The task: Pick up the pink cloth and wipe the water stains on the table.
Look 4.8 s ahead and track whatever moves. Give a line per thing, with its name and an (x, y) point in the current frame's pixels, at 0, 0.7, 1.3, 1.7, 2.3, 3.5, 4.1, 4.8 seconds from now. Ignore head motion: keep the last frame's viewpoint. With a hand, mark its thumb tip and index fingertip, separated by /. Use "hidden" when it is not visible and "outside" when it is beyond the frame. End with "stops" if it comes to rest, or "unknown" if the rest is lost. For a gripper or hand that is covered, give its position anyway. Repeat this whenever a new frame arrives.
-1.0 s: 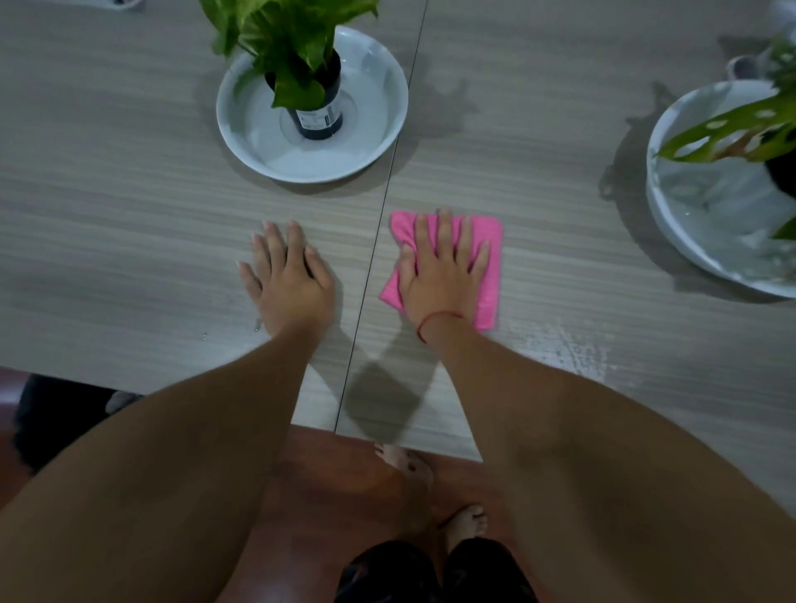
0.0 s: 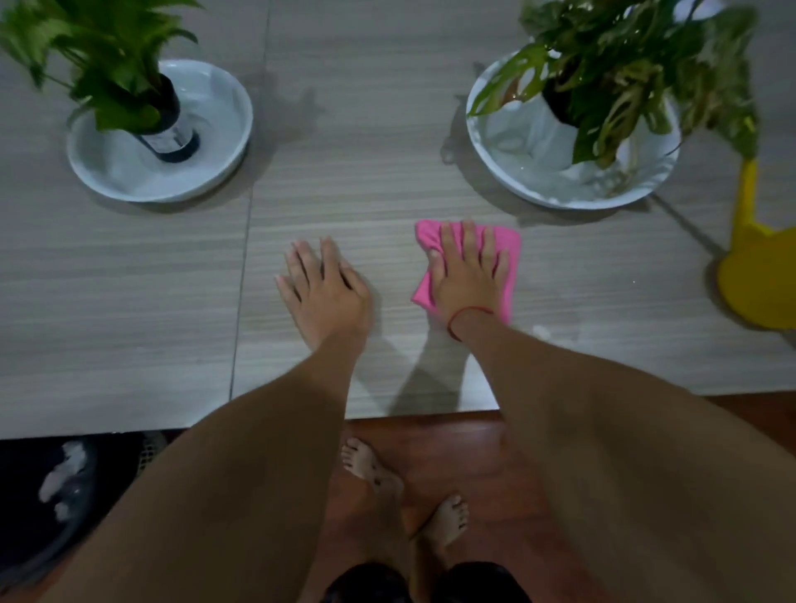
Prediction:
pink cloth: (469, 271) (512, 277) (528, 321) (521, 277) (566, 313) (537, 324) (488, 250) (652, 353)
left hand: (340, 268)/(321, 240) (394, 274)/(373, 242) (399, 275)/(374, 243) (408, 279)/(378, 246) (408, 277)/(387, 244) (413, 249)/(408, 244) (394, 247)/(386, 221) (483, 278)/(470, 247)
right hand: (437, 253)/(450, 222) (482, 259)/(496, 227) (500, 306)/(501, 270) (490, 256)/(506, 222) (536, 293)/(543, 256) (505, 320)/(498, 285) (458, 236)/(466, 204) (624, 330)/(634, 299)

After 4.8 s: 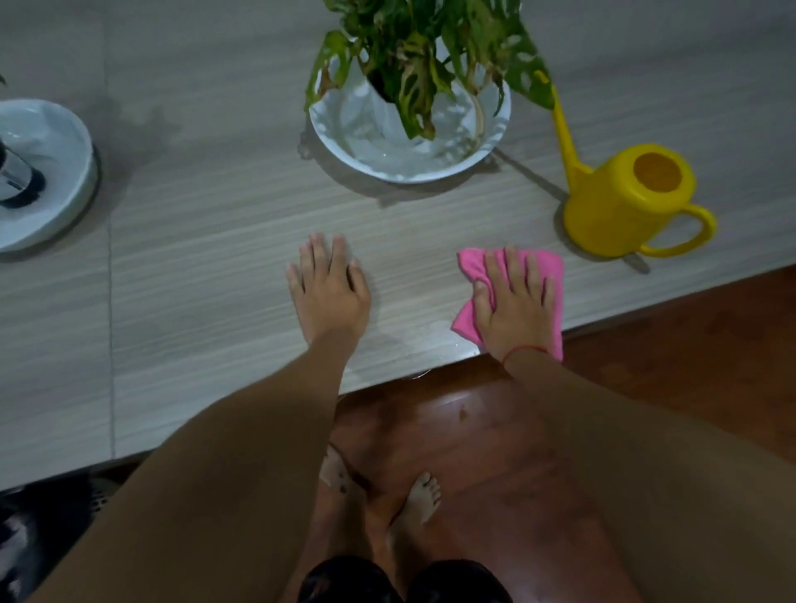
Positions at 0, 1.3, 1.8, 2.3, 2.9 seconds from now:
pink cloth: (512, 301) (320, 239) (304, 242) (181, 304) (54, 369)
left hand: (348, 263)/(334, 236) (159, 263)/(149, 237) (280, 227)/(258, 241) (147, 302)/(132, 309) (21, 361)/outside
right hand: (482, 285)/(493, 254) (283, 231)/(296, 202) (324, 240)/(353, 229) (197, 298)/(213, 287) (94, 341)/(124, 322)

